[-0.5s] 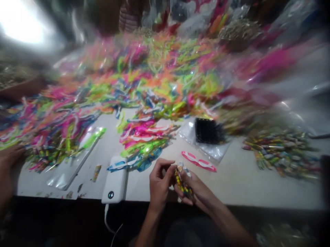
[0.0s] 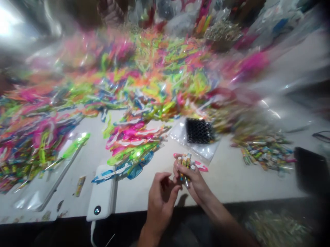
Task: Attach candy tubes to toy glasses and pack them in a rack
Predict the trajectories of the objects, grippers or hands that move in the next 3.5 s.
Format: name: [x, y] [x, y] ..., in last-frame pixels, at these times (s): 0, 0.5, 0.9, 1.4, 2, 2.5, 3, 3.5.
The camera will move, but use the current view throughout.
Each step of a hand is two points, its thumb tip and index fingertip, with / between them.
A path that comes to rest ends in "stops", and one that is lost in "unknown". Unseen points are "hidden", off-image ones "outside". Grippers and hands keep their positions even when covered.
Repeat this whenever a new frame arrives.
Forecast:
bunch of candy tubes: [185, 170] [198, 168] [219, 170] [214, 171] [209, 171] [204, 175] [205, 179] [206, 170]
pink toy glasses: [193, 163] [193, 163] [198, 160] [205, 159] [181, 167] [178, 166] [175, 166] [143, 126]
left hand: [176, 184]/[170, 173] [177, 178]/[173, 171] [188, 176]/[194, 164] [185, 169]/[190, 161] [193, 174]/[191, 173] [189, 174]/[191, 172] [186, 172]/[189, 170] [144, 125]/[145, 110]
right hand: [177, 164]/[174, 157] [191, 160]/[192, 154] [209, 163]/[212, 160] unknown

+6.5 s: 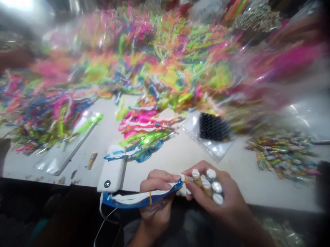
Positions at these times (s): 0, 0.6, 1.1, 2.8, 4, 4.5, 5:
bunch of candy tubes: [206, 185] [194, 140] [182, 107] [213, 163] [212, 164] [211, 167] [210, 170]
blue toy glasses: [143, 198] [130, 135] [132, 108] hidden hidden hidden hidden
orange toy glasses: hidden hidden hidden [181, 157] [183, 166] [180, 164] [178, 161]
left hand: [180, 185]/[169, 190] [140, 136]/[139, 134] [137, 153]/[137, 141] [201, 162]/[190, 157] [201, 165]/[196, 166] [198, 164]/[191, 164] [197, 162]/[189, 163]
right hand: [184, 181]/[186, 182] [184, 139]/[183, 134] [182, 108]/[180, 105] [203, 162]/[199, 159] [201, 162]/[199, 159] [201, 164]/[199, 162] [200, 165]/[196, 163]

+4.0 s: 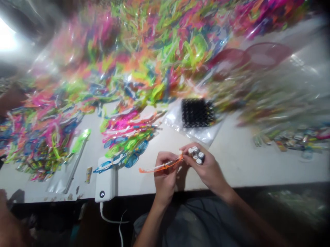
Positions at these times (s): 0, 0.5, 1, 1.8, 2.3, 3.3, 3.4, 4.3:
bunch of candy tubes: [196, 155] [195, 158] [194, 161] [183, 163] [171, 164] [197, 193] [193, 195] [147, 119]
blue toy glasses: hidden hidden hidden hidden [140, 158] [122, 209] [122, 209] [117, 116]
left hand: [180, 161]/[175, 162] [178, 160]/[172, 160] [178, 158]/[172, 159] [118, 153]/[120, 145] [157, 170]/[158, 162] [164, 192]/[151, 199] [164, 191]/[150, 199] [138, 158]/[144, 155]
right hand: [184, 156]/[183, 152] [184, 158]/[183, 155] [182, 160]/[181, 157] [158, 92]/[166, 95] [156, 171]/[154, 161] [177, 187]/[173, 182] [177, 188]/[171, 183] [144, 124]/[133, 117]

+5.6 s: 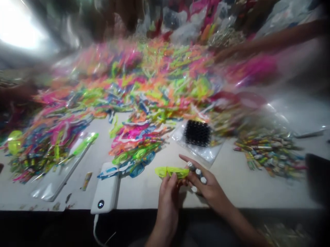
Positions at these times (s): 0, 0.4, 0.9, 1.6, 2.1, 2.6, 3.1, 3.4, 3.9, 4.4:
bunch of candy tubes: [196, 176] [194, 174] [191, 175] [194, 178] [189, 177] [193, 173] [199, 172] [194, 175] [192, 178] [189, 178]
yellow toy glasses: [172, 172] [151, 172] [159, 177] [160, 182] [164, 178] [167, 153] [179, 168] [171, 179] [165, 185] [162, 184]
left hand: [175, 174]/[177, 173] [166, 170]/[160, 165] [178, 176]/[174, 176] [179, 178]/[176, 180] [172, 177]/[170, 176] [165, 166]/[165, 167] [175, 172]/[179, 161] [170, 171]/[177, 170] [180, 182]/[181, 178] [179, 181]/[178, 179]
right hand: [186, 170]/[181, 157] [186, 170]/[182, 162] [182, 174]/[181, 171] [184, 177]/[181, 176] [181, 175]/[177, 171] [186, 168]/[181, 163] [194, 164]/[190, 159] [185, 171]/[182, 167] [183, 174]/[179, 172] [181, 177]/[177, 174]

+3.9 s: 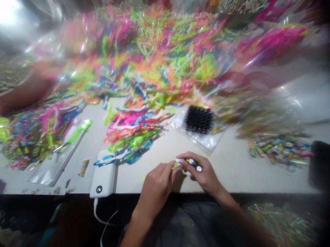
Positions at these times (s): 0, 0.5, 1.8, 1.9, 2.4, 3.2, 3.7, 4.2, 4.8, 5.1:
bunch of candy tubes: [190, 165] [188, 166] hidden hidden [201, 132] [197, 164] [202, 176] [208, 183] [206, 177] [202, 184]
green toy glasses: hidden hidden hidden hidden [193, 101] [155, 160] [164, 179] [157, 185] [157, 183] [155, 182]
orange toy glasses: hidden hidden hidden hidden [186, 122] [147, 181] [120, 197] [120, 200] [122, 198] [118, 198]
left hand: [178, 170]/[179, 165] [177, 169]/[176, 167] [168, 171]/[174, 159] [168, 172]/[174, 161] [164, 160]/[164, 146] [147, 156]/[149, 147] [171, 185]/[175, 175] [172, 188]/[177, 178] [173, 187]/[176, 181] [168, 185]/[172, 179]
right hand: [181, 162]/[177, 159] [179, 164]/[175, 162] [178, 100]/[177, 98] [173, 98]/[175, 96] [188, 114]/[189, 117] [189, 151]/[185, 146] [181, 177]/[176, 171] [189, 185]/[183, 177] [189, 173]/[184, 167] [187, 185]/[179, 178]

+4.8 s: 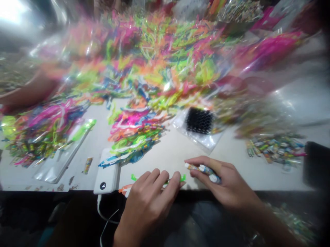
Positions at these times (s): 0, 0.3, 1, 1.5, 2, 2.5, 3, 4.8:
bunch of candy tubes: [206, 172] [203, 178] [180, 173] [168, 132] [181, 172] [189, 176] [186, 179] hidden
green toy glasses: [159, 180] [157, 179] [148, 173] [136, 154] stops
orange toy glasses: [128, 190] [124, 190] [112, 190] [120, 172] [140, 174] [141, 186] [139, 187] [141, 159]
left hand: [176, 182]/[179, 176] [171, 179]/[175, 174] [154, 172]/[159, 168] [75, 172]/[108, 163] [164, 166]/[163, 167] [173, 179]/[168, 181] [170, 180]/[165, 183] [165, 170]/[168, 156]
right hand: [190, 169]/[186, 163] [189, 179]/[181, 173] [171, 176]/[161, 168] [157, 132]/[156, 126] [168, 167]/[168, 161] [175, 171]/[173, 170] [176, 178]/[170, 174] unknown

